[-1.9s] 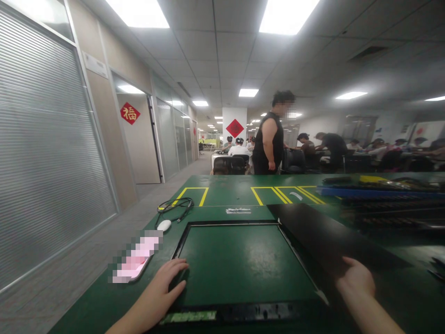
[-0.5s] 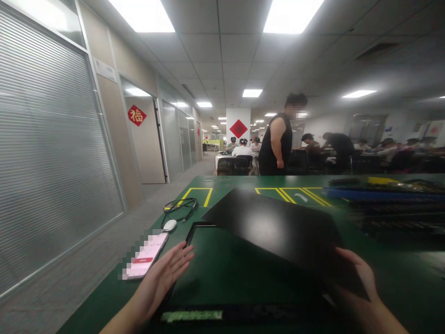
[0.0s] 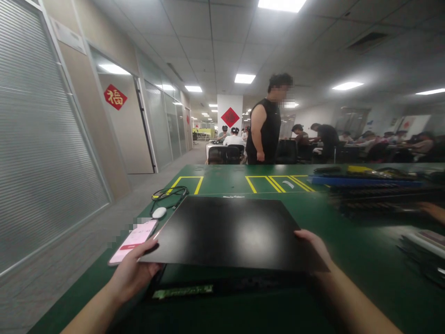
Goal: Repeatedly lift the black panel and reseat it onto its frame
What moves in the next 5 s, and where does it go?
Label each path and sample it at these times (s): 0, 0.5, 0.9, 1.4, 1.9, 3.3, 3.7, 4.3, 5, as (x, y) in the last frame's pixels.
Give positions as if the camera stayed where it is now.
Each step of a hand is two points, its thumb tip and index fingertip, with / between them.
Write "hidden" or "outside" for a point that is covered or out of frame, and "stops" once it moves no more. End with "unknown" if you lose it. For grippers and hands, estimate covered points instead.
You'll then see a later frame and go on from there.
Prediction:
flat black panel: (231, 230) (220, 230) (219, 228) (225, 233) (227, 233) stops
right hand: (293, 233)/(288, 232) (290, 235)/(285, 223) (291, 231)/(287, 222) (291, 230)/(290, 226) (291, 230)/(290, 228) (288, 236)/(286, 234) stops

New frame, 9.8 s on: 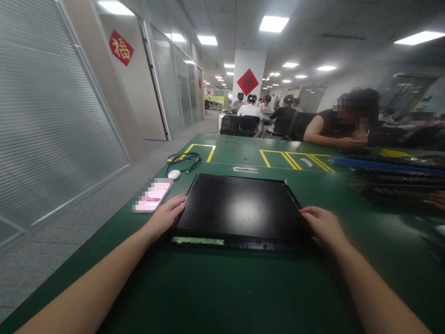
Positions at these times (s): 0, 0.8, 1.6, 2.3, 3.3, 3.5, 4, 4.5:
left hand: (186, 202)/(190, 199) (188, 207)/(192, 203) (187, 208)/(192, 203) (193, 220)/(195, 206) (187, 232)/(197, 218) (187, 232)/(197, 220) (187, 232)/(197, 221) (185, 207)/(190, 203)

